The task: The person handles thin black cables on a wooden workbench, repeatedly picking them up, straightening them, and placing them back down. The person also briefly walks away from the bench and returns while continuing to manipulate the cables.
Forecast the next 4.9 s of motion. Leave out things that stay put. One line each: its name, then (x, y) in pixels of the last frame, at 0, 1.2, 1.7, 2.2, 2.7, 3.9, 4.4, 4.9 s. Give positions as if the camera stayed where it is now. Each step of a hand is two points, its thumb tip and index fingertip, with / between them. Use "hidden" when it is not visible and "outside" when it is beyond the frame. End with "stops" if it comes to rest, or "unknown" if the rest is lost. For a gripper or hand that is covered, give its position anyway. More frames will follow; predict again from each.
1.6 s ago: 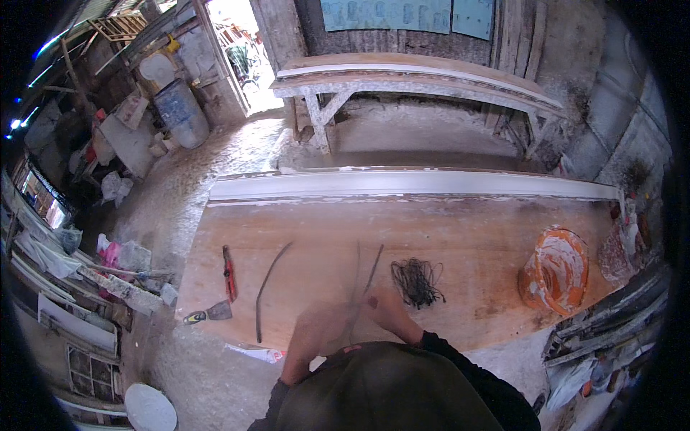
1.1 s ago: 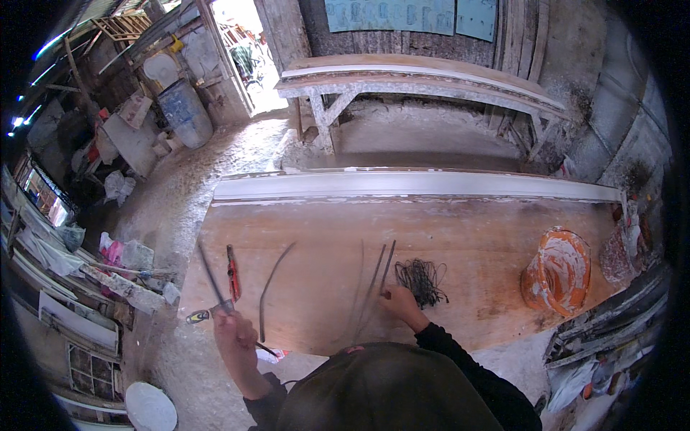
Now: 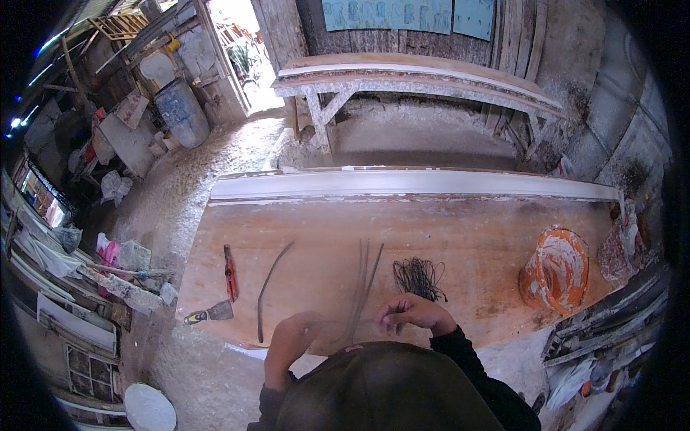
thin black cable: (347, 321) (339, 255) (339, 270) (353, 284) (323, 279) (301, 313) (311, 323) (358, 286)
left hand: (320, 326)/(320, 319) (342, 307)/(342, 305) (346, 306)/(352, 307) (351, 307)/(351, 304) (350, 307)/(350, 304) (350, 309)/(356, 310) (353, 313)/(347, 312) (355, 311)/(349, 311)
right hand: (387, 321)/(379, 323) (369, 304)/(367, 299) (361, 311)/(357, 309) (361, 309)/(360, 307) (362, 313)/(358, 308) (363, 310)/(358, 307) (361, 313)/(359, 313) (365, 314)/(366, 308)

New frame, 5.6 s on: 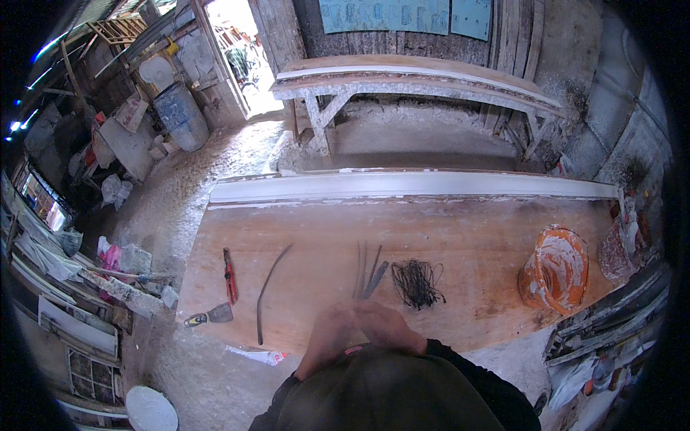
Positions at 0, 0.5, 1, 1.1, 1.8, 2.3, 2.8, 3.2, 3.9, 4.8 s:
thin black cable: (375, 280) (385, 291) (386, 289) (363, 310) (381, 294) (387, 287) (365, 308) (365, 310) (379, 293) (365, 308)
left hand: (353, 312)/(350, 314) (354, 315)/(346, 300) (353, 315)/(346, 310) (355, 316)/(352, 312) (352, 317)/(344, 308) (357, 315)/(348, 309) (360, 312)/(357, 309) (361, 317)/(360, 311) stops
right hand: (359, 329)/(354, 318) (366, 317)/(365, 314) (362, 315)/(366, 309) (363, 312)/(366, 311) (365, 313)/(363, 305) (363, 317)/(370, 311) (370, 312)/(368, 314) (370, 314)/(367, 314) (364, 321)/(364, 315) (368, 316)/(375, 311)

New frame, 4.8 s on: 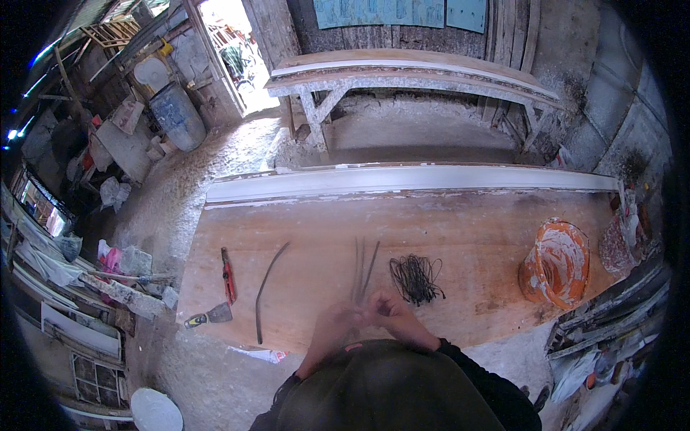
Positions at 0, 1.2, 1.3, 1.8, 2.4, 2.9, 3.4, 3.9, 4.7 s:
thin black cable: (363, 306) (381, 293) (376, 297) (361, 309) (375, 315) (356, 319) (379, 323) (361, 306) (381, 316)
left hand: (359, 315)/(358, 313) (372, 321)/(366, 298) (361, 319)/(358, 301) (338, 308)/(332, 298) (361, 343)/(359, 324) (333, 310)/(326, 305) (369, 334)/(360, 312) (333, 308)/(327, 307) (370, 338)/(365, 317)
right hand: (366, 315)/(373, 309) (384, 295)/(383, 295) (387, 292)/(386, 291) (384, 308)/(371, 303) (385, 299)/(385, 294) (383, 326)/(377, 326) (383, 302)/(385, 299) (383, 307)/(383, 307) (392, 295)/(391, 291)

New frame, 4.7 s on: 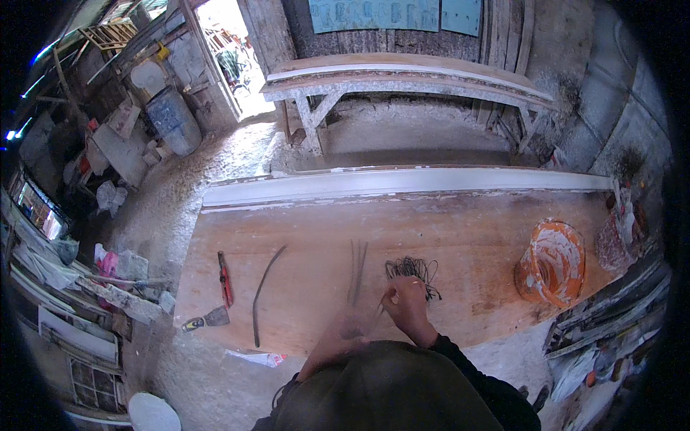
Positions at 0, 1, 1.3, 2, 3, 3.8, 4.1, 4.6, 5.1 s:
thin black cable: (376, 318) (362, 318) (380, 314) (344, 326) (350, 330) (375, 317) (359, 314) (361, 318) (387, 315)
left hand: (367, 340)/(360, 319) (346, 318)/(346, 317) (368, 336)/(365, 338) (328, 307)/(325, 308) (331, 308)/(327, 308) (371, 344)/(366, 343) (336, 314)/(331, 316) (346, 314)/(347, 314) (384, 343)/(385, 347)
right hand: (387, 297)/(386, 292) (382, 316)/(382, 313) (396, 289)/(391, 283) (373, 334)/(366, 334) (378, 340)/(371, 334) (381, 302)/(380, 297) (379, 314)/(376, 308) (382, 319)/(384, 320) (391, 291)/(386, 286)

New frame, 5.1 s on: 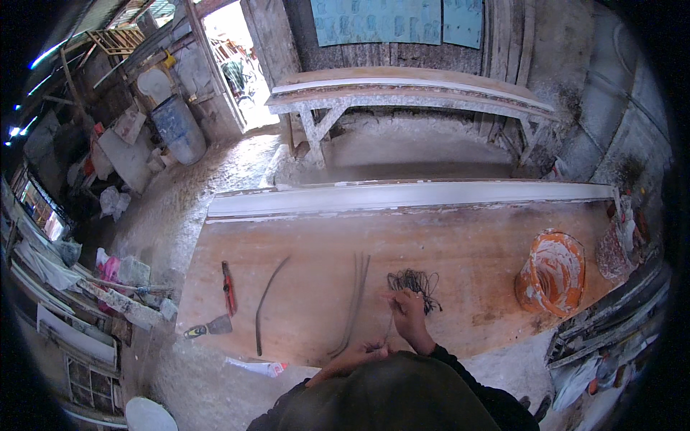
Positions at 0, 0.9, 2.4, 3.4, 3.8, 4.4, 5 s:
thin black cable: (389, 325) (352, 340) (350, 325) (363, 317) (353, 322) (365, 318) (372, 273)
left hand: (385, 352)/(387, 356) (345, 316)/(342, 317) (330, 307)/(328, 305) (350, 328)/(343, 326) (335, 329)/(330, 329) (315, 327)/(315, 323) (335, 323)/(334, 320)
right hand: (394, 302)/(389, 297) (369, 351)/(370, 348) (374, 334)/(375, 332) (379, 322)/(375, 308) (372, 316)/(371, 310) (426, 301)/(422, 305) (405, 306)/(401, 295)

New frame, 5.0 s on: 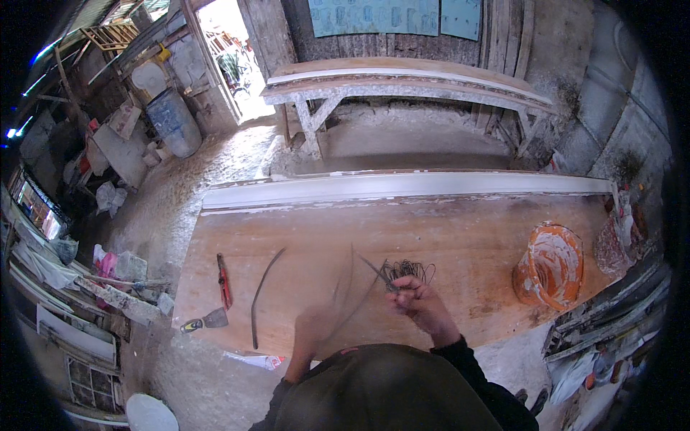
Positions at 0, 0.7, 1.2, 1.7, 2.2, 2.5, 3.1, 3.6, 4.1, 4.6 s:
thin black cable: (369, 264) (359, 278) (337, 287) (332, 284) (311, 303) (325, 294) (371, 285) (374, 287) (359, 312) (373, 292)
left hand: (332, 315)/(331, 311) (358, 317)/(359, 313) (353, 316)/(357, 316) (346, 311)/(350, 312) (350, 316)/(348, 315) (352, 313)/(349, 313) (354, 317)/(357, 312) (353, 317)/(351, 312) (352, 320)/(349, 316) (350, 319)/(344, 312)
right hand: (402, 298)/(398, 286) (364, 315)/(361, 314) (361, 319)/(362, 314) (362, 323)/(358, 317) (365, 314)/(361, 315) (365, 313)/(362, 309) (366, 324)/(362, 319) (364, 320)/(361, 314) (363, 311)/(362, 312) (361, 317)/(359, 309)

